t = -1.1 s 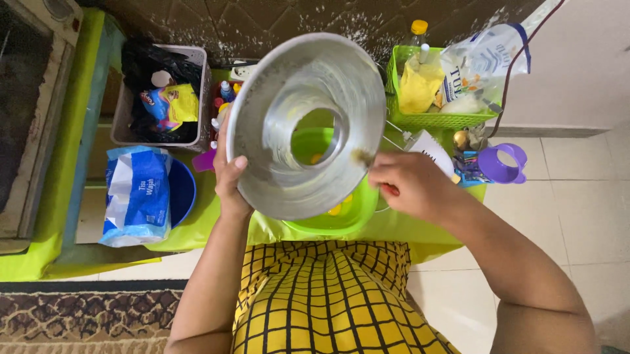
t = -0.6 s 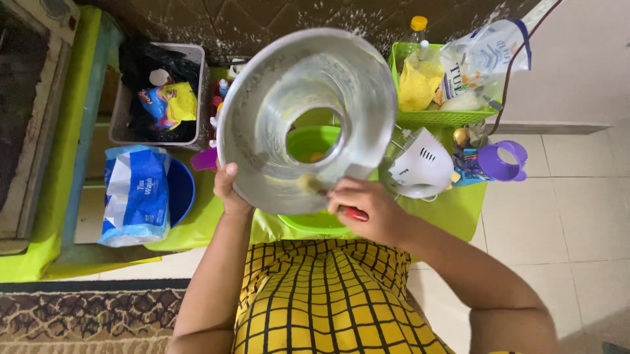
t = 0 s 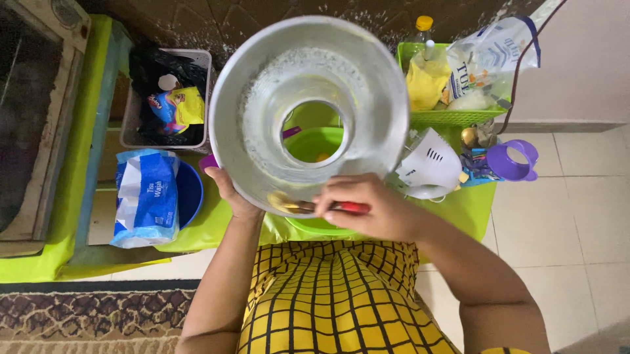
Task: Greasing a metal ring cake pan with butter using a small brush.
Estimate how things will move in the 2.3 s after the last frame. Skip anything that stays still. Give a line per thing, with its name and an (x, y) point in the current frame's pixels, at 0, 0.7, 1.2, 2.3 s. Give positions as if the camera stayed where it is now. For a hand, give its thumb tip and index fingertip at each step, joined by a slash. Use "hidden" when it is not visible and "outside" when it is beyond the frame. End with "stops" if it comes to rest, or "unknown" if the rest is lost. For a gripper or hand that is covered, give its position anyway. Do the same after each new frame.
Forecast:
metal ring cake pan: (309, 117) (297, 123) (284, 123) (285, 119)
small red-handled pastry brush: (320, 206) (338, 175) (363, 139) (369, 161)
left hand: (198, 163)/(238, 130) (225, 156)/(226, 131) (216, 155)/(232, 138) (215, 145)/(235, 130)
right hand: (325, 209)/(320, 212) (339, 188)/(333, 185) (359, 146)/(356, 141) (376, 160)/(373, 158)

